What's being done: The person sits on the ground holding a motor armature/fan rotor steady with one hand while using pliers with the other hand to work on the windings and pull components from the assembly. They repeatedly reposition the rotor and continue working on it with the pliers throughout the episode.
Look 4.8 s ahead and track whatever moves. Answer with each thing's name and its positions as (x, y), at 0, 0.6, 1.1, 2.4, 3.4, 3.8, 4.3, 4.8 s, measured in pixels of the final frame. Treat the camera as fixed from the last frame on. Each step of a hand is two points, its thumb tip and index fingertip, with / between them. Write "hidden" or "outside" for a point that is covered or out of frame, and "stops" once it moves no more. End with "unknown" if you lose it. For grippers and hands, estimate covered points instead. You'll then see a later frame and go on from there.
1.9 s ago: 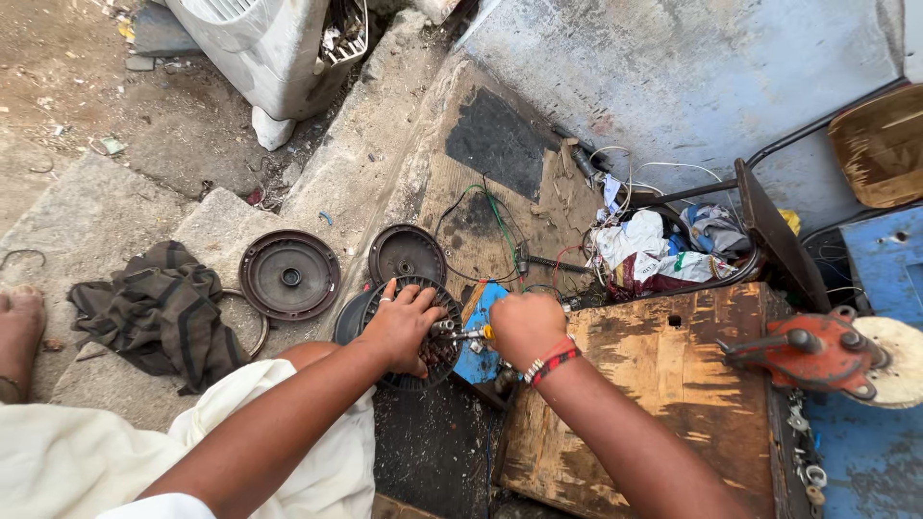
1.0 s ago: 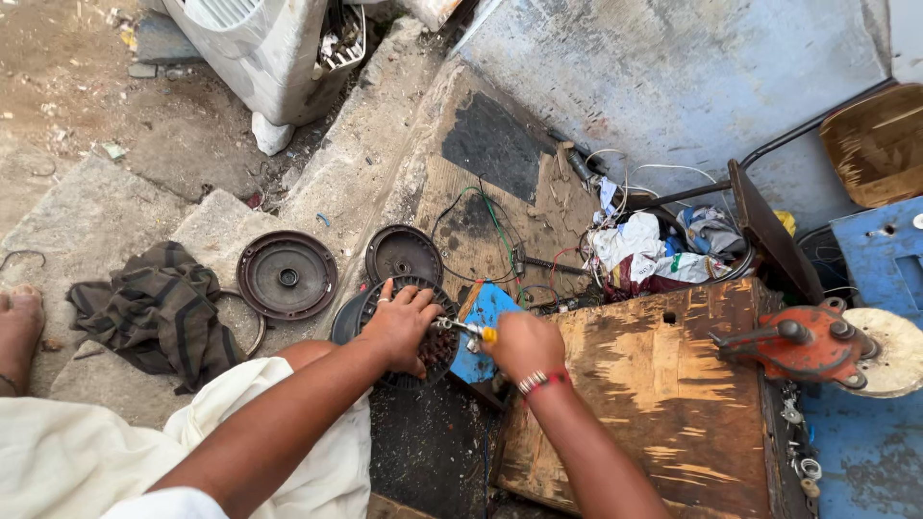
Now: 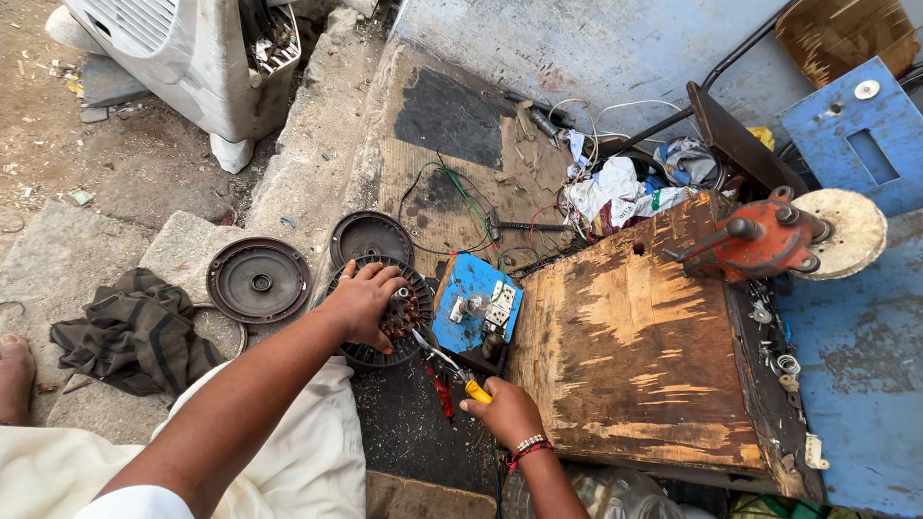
pliers with yellow and red handles: (461, 376) (461, 368) (458, 364) (461, 363) (451, 352) (451, 355) (452, 361) (466, 370)
left hand: (387, 359)/(413, 274) (387, 359)/(411, 277) (387, 361)/(409, 279) (388, 363)/(412, 283) (454, 346)/(450, 349) (456, 337)/(473, 350) (407, 352)/(400, 253) (408, 359)/(406, 281)
right hand: (463, 406)/(496, 406) (464, 386)/(491, 384) (453, 385)/(475, 382) (458, 383)/(477, 374) (451, 374)/(471, 371) (447, 379)/(441, 360) (447, 389)/(455, 391) (467, 401)/(482, 396)

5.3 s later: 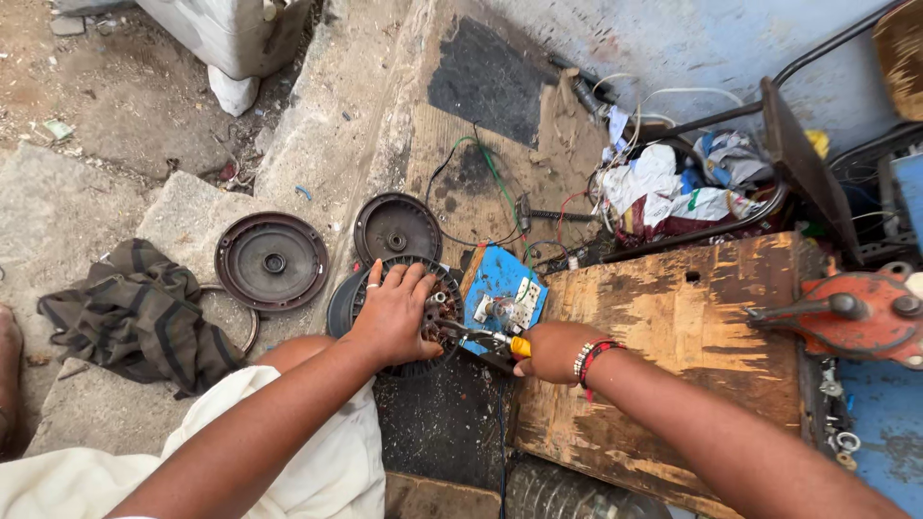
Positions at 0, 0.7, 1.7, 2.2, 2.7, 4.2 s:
pliers with yellow and red handles: (496, 340) (462, 367) (461, 356) (483, 348) (490, 322) (479, 361)
left hand: (438, 354)/(434, 272) (446, 302)/(432, 262) (445, 294)/(434, 256) (450, 303)/(435, 259) (442, 292)/(438, 252) (442, 306)/(443, 262)
right hand: (517, 375)/(533, 357) (455, 390)/(472, 386) (462, 386)/(468, 358) (496, 372)/(514, 358) (513, 355)/(528, 332) (477, 389)/(484, 386)

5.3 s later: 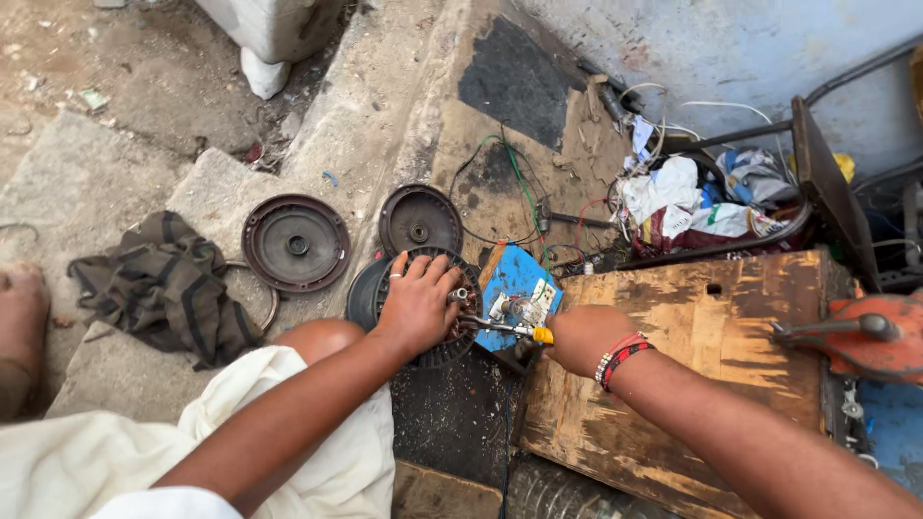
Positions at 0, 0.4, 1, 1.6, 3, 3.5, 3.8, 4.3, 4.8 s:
pliers with yellow and red handles: (519, 330) (508, 341) (471, 374) (457, 383) (466, 366) (467, 362) (485, 360) (500, 329) (488, 309)
left hand: (463, 300)/(463, 258) (466, 296)/(469, 256) (459, 297)/(461, 264) (455, 295)/(460, 262) (484, 341)/(483, 362) (441, 325)/(428, 275) (443, 346)/(460, 244) (443, 350)/(460, 270) (449, 354)/(464, 271)
right hand: (547, 359)/(563, 340) (517, 371)/(538, 358) (460, 391)/(478, 371) (444, 399)/(450, 400) (458, 387)/(472, 363) (461, 385)/(475, 365) (479, 386)/(502, 387) (527, 355)/(546, 337) (522, 327)/(531, 295)

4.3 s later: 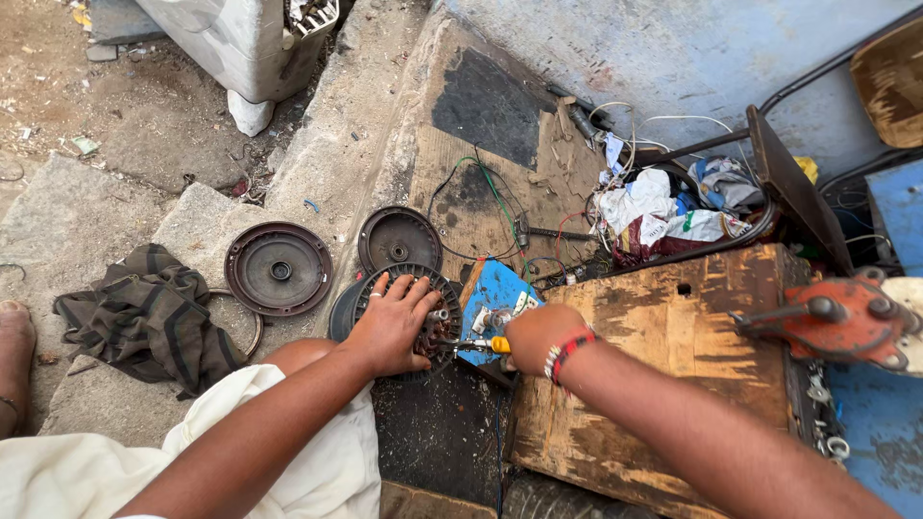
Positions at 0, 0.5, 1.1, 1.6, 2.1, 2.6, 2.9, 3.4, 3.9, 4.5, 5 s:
pliers with yellow and red handles: (483, 345) (469, 324) (471, 383) (480, 336) (482, 371) (471, 373) (480, 332) (485, 366) (447, 390) (452, 375) (453, 378)
right hand: (511, 368)/(529, 350) (503, 340)/(510, 309) (465, 405)/(480, 403) (493, 353)/(513, 335) (477, 393)/(491, 385) (461, 389)/(484, 387) (492, 352)/(513, 336) (482, 395)/(507, 373) (442, 414)/(435, 407) (441, 392)/(455, 397) (442, 389)/(443, 378)

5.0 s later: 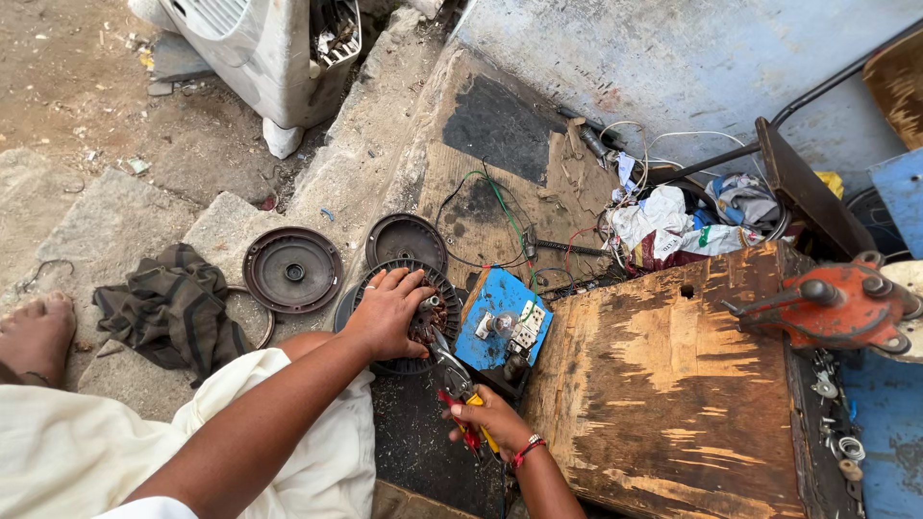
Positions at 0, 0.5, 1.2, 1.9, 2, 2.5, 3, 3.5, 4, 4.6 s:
pliers with yellow and red handles: (460, 389) (483, 375) (493, 340) (500, 360) (501, 358) (487, 370) (463, 320) (491, 340) (481, 396) (460, 400)
round fan motor armature with copper windings: (407, 316) (411, 321) (410, 314) (410, 315) (409, 318) (402, 327) (402, 337) (406, 321) stops
left hand: (430, 359)/(440, 280) (430, 364)/(440, 288) (440, 354)/(437, 274) (452, 346)/(443, 271) (451, 349)/(440, 271) (428, 371)/(422, 286) (425, 379)/(427, 300) (438, 360)/(436, 277) stops
right hand: (447, 398)/(450, 389) (476, 394)/(502, 393) (498, 368)/(523, 346) (531, 376)/(528, 357) (541, 376)/(540, 362) (554, 376)/(540, 385) (483, 279)/(479, 298) (542, 319)/(536, 332) (516, 427)/(500, 399) (473, 438)/(459, 436)

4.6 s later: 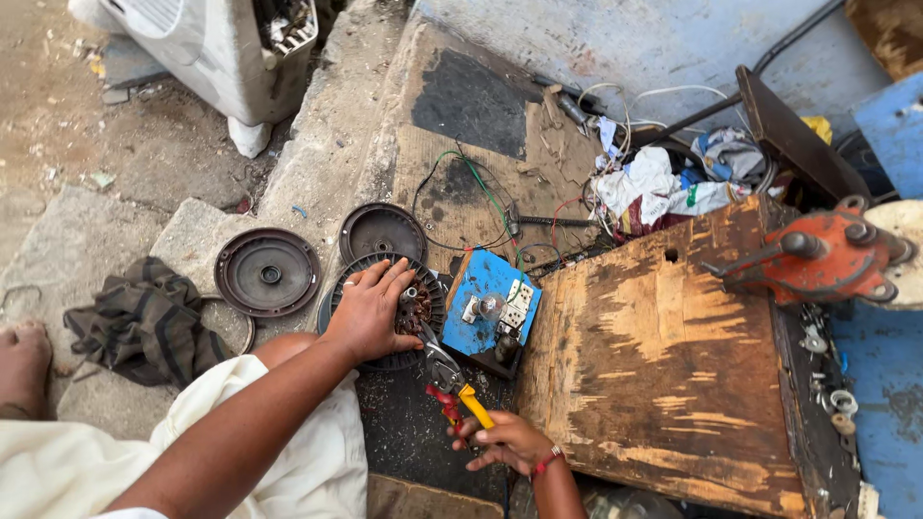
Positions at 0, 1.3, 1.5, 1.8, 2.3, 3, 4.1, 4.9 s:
pliers with yellow and red handles: (454, 386) (473, 366) (480, 360) (486, 333) (484, 354) (481, 331) (446, 341) (470, 369)
left hand: (426, 351)/(417, 262) (429, 349)/(421, 266) (430, 352)/(423, 272) (434, 352)/(427, 274) (434, 349)/(426, 270) (434, 350)/(424, 278) (428, 343)/(418, 255) (423, 353)/(420, 283)
right hand: (469, 424)/(457, 422) (474, 390)/(492, 389) (481, 381)/(506, 375) (501, 359)/(518, 333) (485, 374)/(508, 375) (487, 348)/(516, 335) (459, 368)/(469, 368) (456, 389)/(481, 392)

